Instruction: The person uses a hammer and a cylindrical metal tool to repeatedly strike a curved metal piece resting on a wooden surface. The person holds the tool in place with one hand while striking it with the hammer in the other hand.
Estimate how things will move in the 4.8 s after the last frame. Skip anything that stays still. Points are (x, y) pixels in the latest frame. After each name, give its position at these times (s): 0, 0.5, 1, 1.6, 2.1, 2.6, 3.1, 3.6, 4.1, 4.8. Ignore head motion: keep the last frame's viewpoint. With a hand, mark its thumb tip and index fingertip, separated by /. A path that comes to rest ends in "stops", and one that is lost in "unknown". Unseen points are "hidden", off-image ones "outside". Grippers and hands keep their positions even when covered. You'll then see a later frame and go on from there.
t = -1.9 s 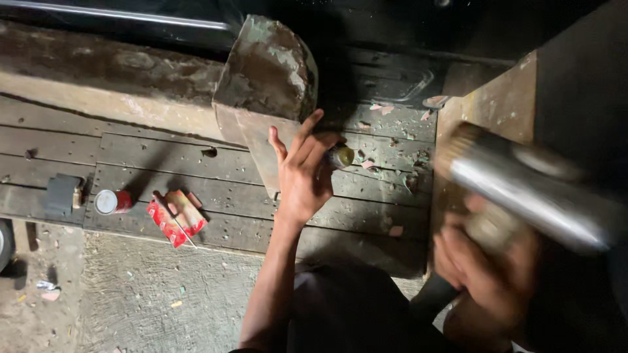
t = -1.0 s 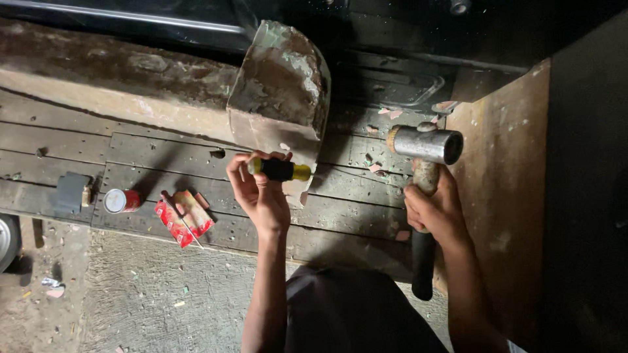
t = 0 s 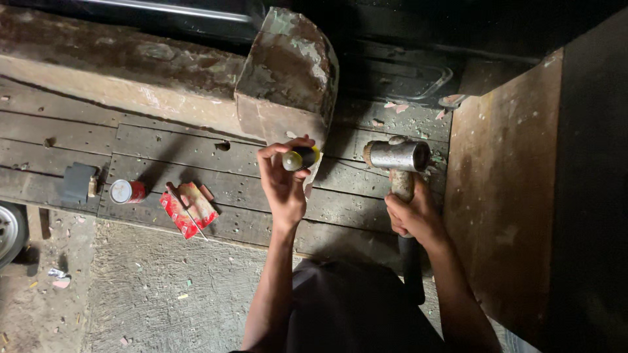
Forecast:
steel-headed hammer with black grip: (401, 179) (404, 182) (412, 184) (421, 188) (425, 190) (450, 171) (441, 182) (433, 178) (426, 182) (425, 187)
black and yellow screwdriver: (302, 158) (305, 158) (316, 151) (328, 146) (330, 144) (344, 142) (313, 168) (303, 165) (315, 167) (320, 160)
left hand: (310, 164)/(289, 146) (312, 163)/(299, 144) (322, 162)/(313, 140) (338, 155)/(327, 133) (335, 155)/(328, 129) (345, 154)/(348, 127) (317, 169)/(320, 152) (309, 173)/(297, 152) (326, 176)/(324, 157) (317, 176)/(327, 148)
right hand: (386, 198)/(390, 182) (388, 202)/(392, 183) (393, 203)/(397, 192) (398, 207)/(401, 188) (402, 209)/(407, 189) (446, 197)/(418, 164) (425, 199)/(420, 184) (420, 190)/(415, 178) (412, 198)/(407, 185) (410, 202)/(404, 187)

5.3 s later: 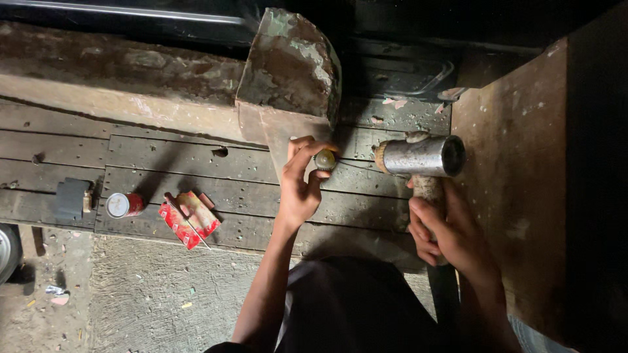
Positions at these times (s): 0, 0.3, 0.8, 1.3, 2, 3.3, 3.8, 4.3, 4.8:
steel-headed hammer with black grip: (427, 185) (420, 187) (390, 196) (426, 191) (412, 190) (418, 192) (415, 188) (416, 186) (444, 166)
black and yellow screwdriver: (325, 160) (336, 163) (328, 163) (302, 178) (316, 194) (325, 188) (312, 146) (345, 136) (355, 137)
left hand: (325, 175)/(330, 149) (330, 179)/(344, 152) (323, 179)/(340, 157) (308, 185)/(299, 168) (328, 207)/(304, 197) (327, 197)/(326, 160) (335, 155)/(316, 128) (361, 152)/(353, 115) (366, 154)/(363, 117)
right hand: (413, 202)/(406, 187) (402, 207)/(400, 188) (387, 234)/(391, 197) (409, 216)/(418, 177) (394, 213)/(400, 190) (401, 215)/(403, 191) (399, 212)/(401, 184) (400, 212)/(403, 184) (421, 191)/(424, 163)

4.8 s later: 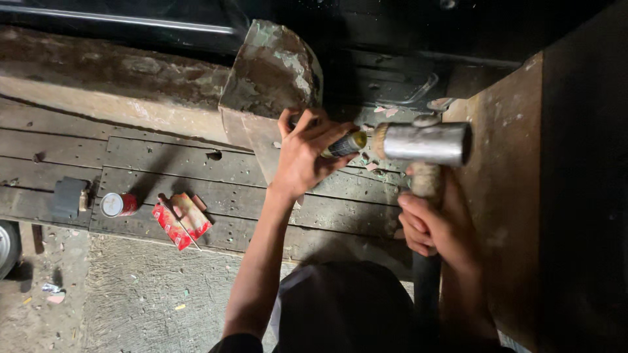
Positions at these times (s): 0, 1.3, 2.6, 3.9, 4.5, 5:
right hand: (403, 199)/(407, 171) (409, 205)/(413, 189) (409, 194)/(413, 170) (404, 198)/(408, 176) (403, 201)/(406, 179) (417, 208)/(417, 183)

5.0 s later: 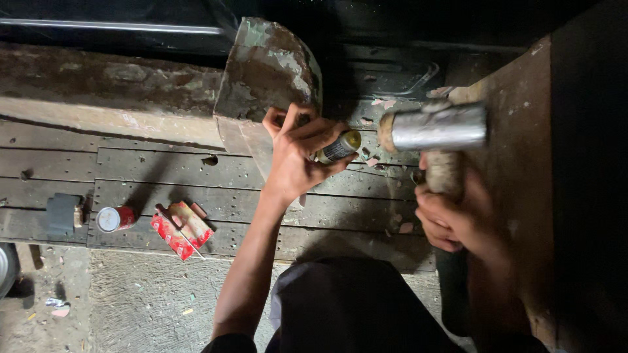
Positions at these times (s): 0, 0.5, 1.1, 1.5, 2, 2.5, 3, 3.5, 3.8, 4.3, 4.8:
steel-headed hammer with black grip: (443, 164) (424, 175) (445, 164) (434, 172) (435, 177) (432, 175) (423, 177) (418, 177) (419, 177) (433, 189) (435, 181)
black and yellow screwdriver: (338, 147) (334, 155) (324, 148) (328, 155) (329, 156) (304, 150) (343, 184) (348, 180) (347, 171) (348, 151) (353, 150)
left hand: (353, 162)/(344, 126) (339, 175)/(345, 140) (341, 171)/(328, 135) (347, 173)/(340, 144) (344, 170)/(336, 144) (318, 167)/(310, 138) (344, 208)/(358, 181) (368, 191)/(368, 177) (369, 177)/(364, 167) (367, 158)/(356, 141) (370, 158)/(360, 137)
right hand: (423, 203)/(422, 177) (411, 206)/(412, 167) (423, 197)/(425, 167) (414, 201)/(415, 175) (415, 203)/(416, 179) (413, 206)/(414, 178) (407, 204)/(408, 180) (407, 205)/(404, 181) (409, 205)/(406, 179) (416, 208)/(417, 188) (411, 194)/(420, 195)

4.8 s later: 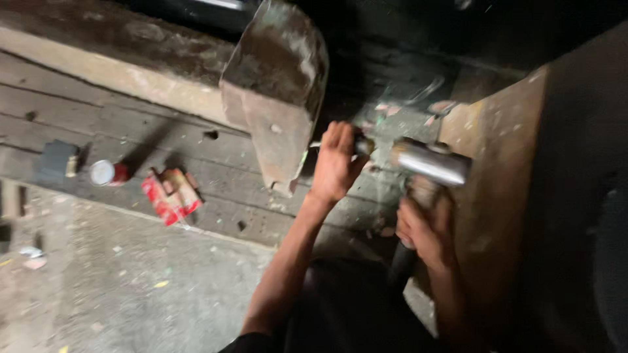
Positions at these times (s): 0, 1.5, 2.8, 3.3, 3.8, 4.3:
steel-headed hammer with black grip: (424, 188) (436, 189) (402, 186) (420, 189) (416, 192) (403, 194)
black and yellow screwdriver: (351, 145) (345, 179) (334, 159) (341, 173) (341, 170) (344, 160)
left hand: (366, 156)/(360, 134) (359, 190)/(358, 176) (352, 165)/(340, 150) (358, 177)/(353, 166) (358, 176)/(350, 161) (358, 169)/(357, 151)
right hand: (399, 197)/(407, 199) (409, 200)/(418, 189) (388, 200)/(391, 189) (397, 202)/(405, 190) (396, 205)/(403, 193) (388, 209)/(393, 196)

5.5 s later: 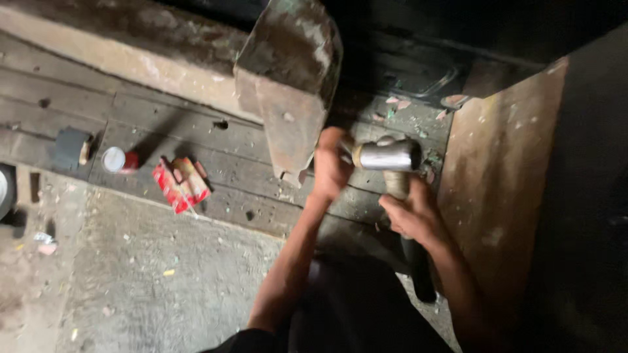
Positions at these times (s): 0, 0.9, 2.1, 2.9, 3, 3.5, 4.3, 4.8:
steel-headed hammer with black grip: (395, 179) (421, 183) (411, 192) (427, 206) (426, 207) (424, 194) (425, 187) (411, 196)
black and yellow screwdriver: (342, 150) (349, 164) (344, 163) (350, 168) (349, 167) (345, 161) (350, 183) (349, 173)
left hand: (348, 153)/(348, 133) (364, 170)/(360, 157) (361, 166)/(352, 147) (363, 174)/(358, 161) (362, 173)/(358, 160) (358, 166)/(353, 152) (367, 186)/(362, 178) (361, 183)/(359, 168)
right hand: (387, 195)/(400, 169) (399, 196)/(407, 183) (393, 201)/(403, 189) (405, 213)/(411, 204) (405, 215)/(410, 203) (408, 210)/(417, 203) (405, 197)/(411, 185) (392, 208)/(397, 197)

